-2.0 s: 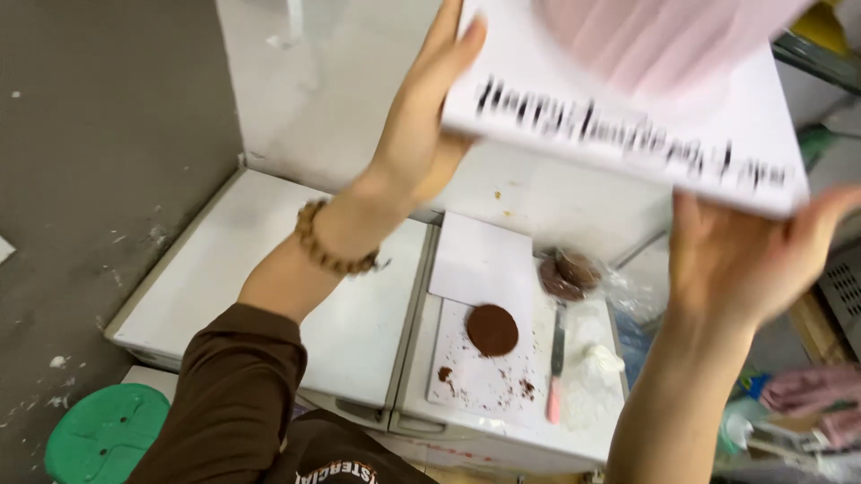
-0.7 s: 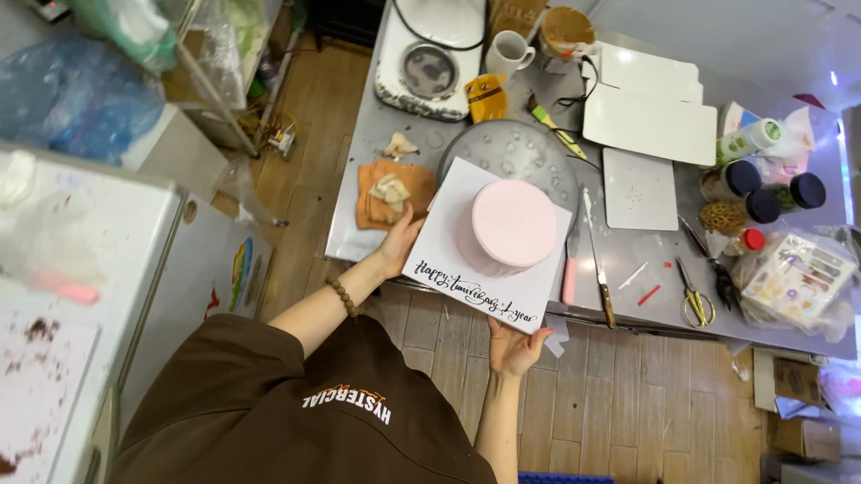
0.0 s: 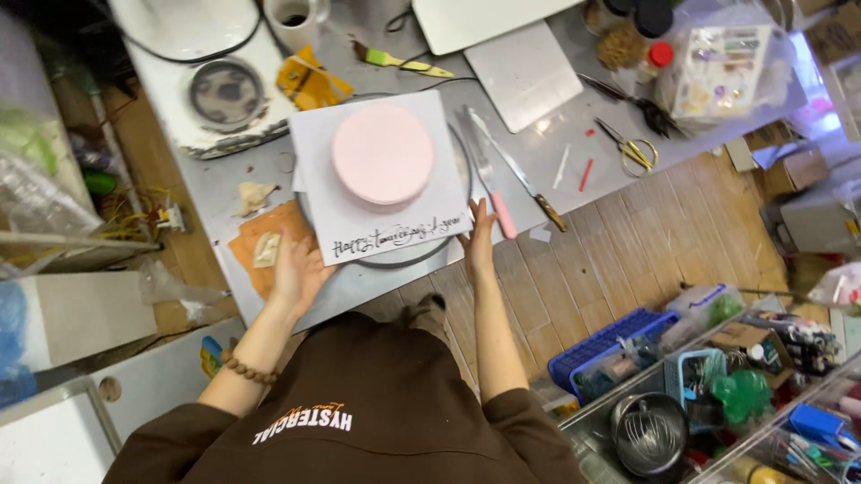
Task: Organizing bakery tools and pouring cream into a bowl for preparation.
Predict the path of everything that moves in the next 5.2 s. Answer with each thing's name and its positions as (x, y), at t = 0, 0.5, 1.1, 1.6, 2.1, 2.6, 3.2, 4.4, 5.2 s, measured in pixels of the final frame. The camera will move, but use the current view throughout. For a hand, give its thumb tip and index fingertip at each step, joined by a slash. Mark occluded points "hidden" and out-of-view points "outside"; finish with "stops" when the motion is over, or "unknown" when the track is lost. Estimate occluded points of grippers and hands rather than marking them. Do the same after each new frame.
pink cake on white board: (381, 164) (359, 150) (359, 150) (359, 150) (359, 150) (359, 150) (378, 104) (329, 102) (329, 102)
round metal cake turntable: (383, 186) (383, 186) (383, 186) (383, 186) (383, 186) (383, 186) (390, 133) (349, 123) (349, 123)
clear plastic scraper with red strip: (580, 173) (568, 164) (521, 166) (467, 179) (423, 209) (408, 279) (516, 213) (507, 268) (433, 256)
left hand: (285, 229)/(315, 235) (274, 285)/(293, 265) (287, 284)/(303, 258) (300, 286)/(318, 258) (326, 284)/(346, 257) (317, 297)/(342, 261) (294, 189)/(315, 183) outside (199, 28)/(201, 31)
right hand: (497, 212)/(486, 197) (559, 168)/(574, 175) (521, 171)/(515, 156) (469, 164)/(468, 163) (428, 189)/(426, 188) (399, 244)/(398, 244) (518, 190)/(512, 192) (525, 247)/(516, 243) (465, 225)/(458, 221)

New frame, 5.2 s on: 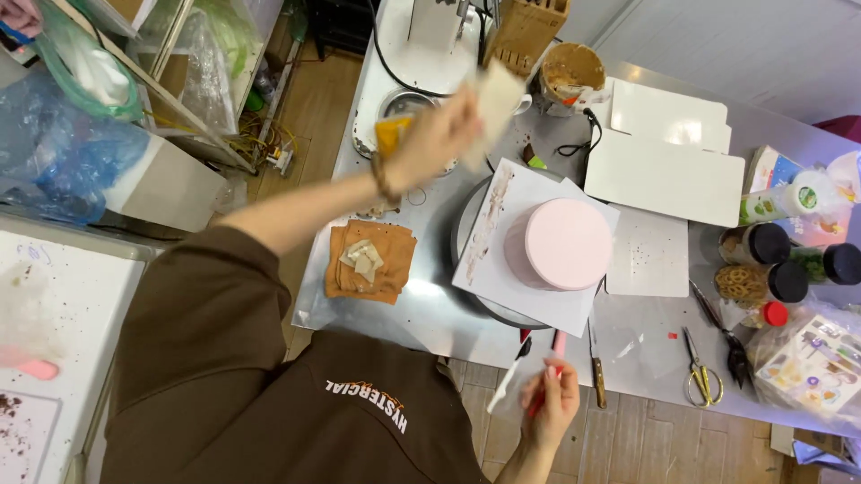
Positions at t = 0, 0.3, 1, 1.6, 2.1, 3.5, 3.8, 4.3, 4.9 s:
clear plastic scraper with red strip: (519, 383) (502, 351) (517, 359) (537, 376) (494, 350) (522, 374) (504, 388) (465, 378) (468, 402)
beige paper tissue: (495, 105) (514, 294) (473, 363) (458, 389) (481, 322) (476, 388) (457, 361) (479, 339) (465, 355)
left hand: (481, 123)/(477, 122) (494, 302)/(491, 305) (501, 345)/(508, 338) (490, 369)/(493, 364) (497, 293)/(495, 278) (487, 373)/(469, 364) (466, 341)/(454, 337) (480, 317)/(482, 319) (459, 365)/(468, 350)
right hand: (552, 369)/(547, 360) (533, 333)/(532, 329) (545, 359)/(535, 364) (602, 387)/(587, 389) (541, 345)/(537, 350) (570, 373)/(535, 383) (583, 379)/(549, 392) (510, 345)/(494, 373) (498, 356)/(492, 389)

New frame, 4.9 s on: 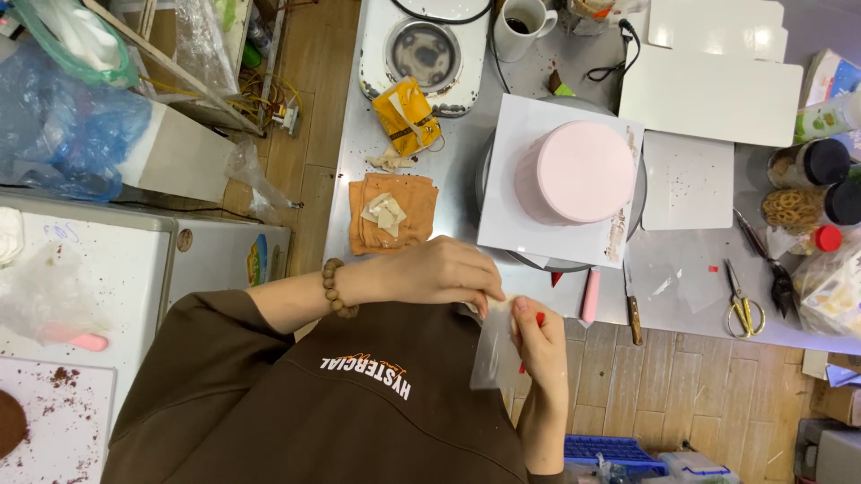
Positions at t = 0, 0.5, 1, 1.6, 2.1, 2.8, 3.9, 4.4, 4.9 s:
clear plastic scraper with red strip: (495, 350) (495, 351) (499, 335) (498, 324) (476, 330) (497, 302) (521, 347) (506, 326) (509, 278)
beige paper tissue: (490, 304) (493, 301) (503, 290) (494, 276) (463, 294) (494, 273) (427, 173) (436, 181) (436, 181)
yellow tissue pack: (405, 117) (405, 117) (405, 117) (405, 117) (405, 117) (405, 117) (392, 107) (421, 130) (421, 131)
left hand: (484, 314)/(493, 299) (497, 298)/(506, 291) (498, 278)/(512, 269) (484, 263)/(490, 250) (475, 302)/(480, 292) (505, 259)/(505, 255) (429, 140)/(426, 124) (409, 126)/(410, 101) (390, 236)/(377, 196)
right hand: (523, 303)/(518, 335) (528, 308)/(522, 342) (556, 305)/(534, 331) (550, 296)/(535, 320) (496, 299)/(504, 315) (543, 270)/(520, 283) (542, 315)/(527, 334) (530, 313)/(528, 310) (482, 284)/(488, 274)

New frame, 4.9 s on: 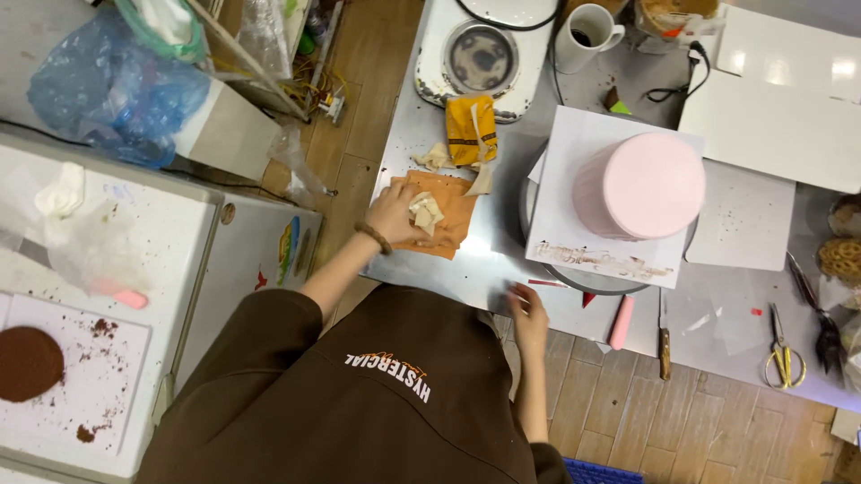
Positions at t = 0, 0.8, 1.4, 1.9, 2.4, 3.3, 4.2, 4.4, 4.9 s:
folded wad of used tissues: (425, 211) (428, 136) (421, 142) stops
orange cleaning cloth: (436, 215) (433, 214) (428, 217) (424, 213) (416, 217) (659, 287) (517, 331) (563, 338) (555, 346)
left hand: (426, 233)/(418, 192) (424, 141)/(416, 120) (404, 250)/(399, 239) (405, 209)/(399, 205) (419, 231)/(422, 218) (559, 178)/(543, 167) (541, 190)/(522, 179) (525, 240)/(519, 220) (537, 325)/(530, 310)
right hand: (512, 293)/(519, 284) (449, 246)/(467, 239) (448, 258)/(453, 242) (457, 235)/(461, 228) (419, 256)/(430, 217) (647, 290)/(665, 281) (529, 316)/(512, 300) (612, 339)/(580, 297) (600, 346)/(597, 325)

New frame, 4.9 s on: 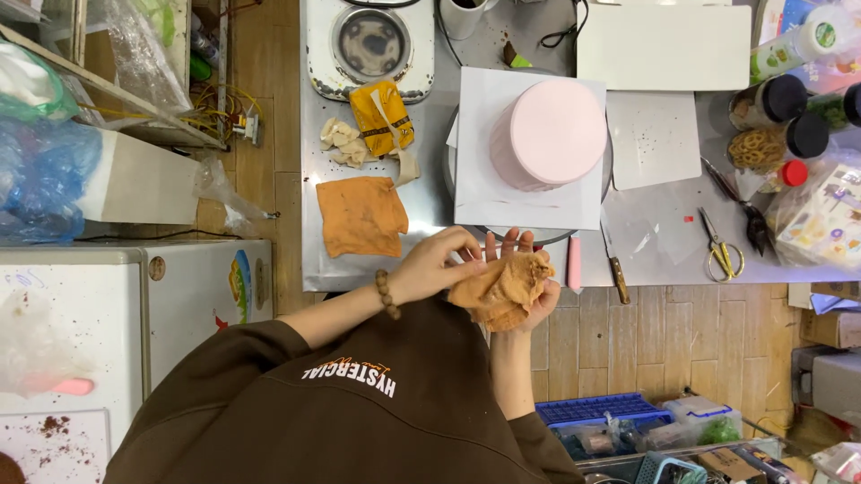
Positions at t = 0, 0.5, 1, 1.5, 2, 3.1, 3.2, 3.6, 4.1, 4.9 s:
orange cleaning cloth: (503, 288) (485, 276) (469, 290) (439, 258) (392, 229) (407, 186) (412, 188) (399, 217) (459, 276) (542, 211)
left hand: (487, 275)/(478, 263) (463, 254)/(453, 247) (444, 273)/(441, 282) (415, 229)/(405, 225) (392, 232)/(398, 188) (416, 252)/(419, 233) (417, 246)/(418, 239) (344, 211)/(385, 185) (451, 281)/(463, 269) (462, 226)/(447, 178)
right hand: (548, 277)/(539, 259) (549, 304)/(508, 244) (481, 296)/(483, 247) (477, 303)/(451, 273) (426, 269)/(416, 231) (449, 203)/(411, 161) (456, 200)/(420, 159) (452, 267)/(446, 229) (447, 276)/(470, 246) (533, 217)/(536, 204)

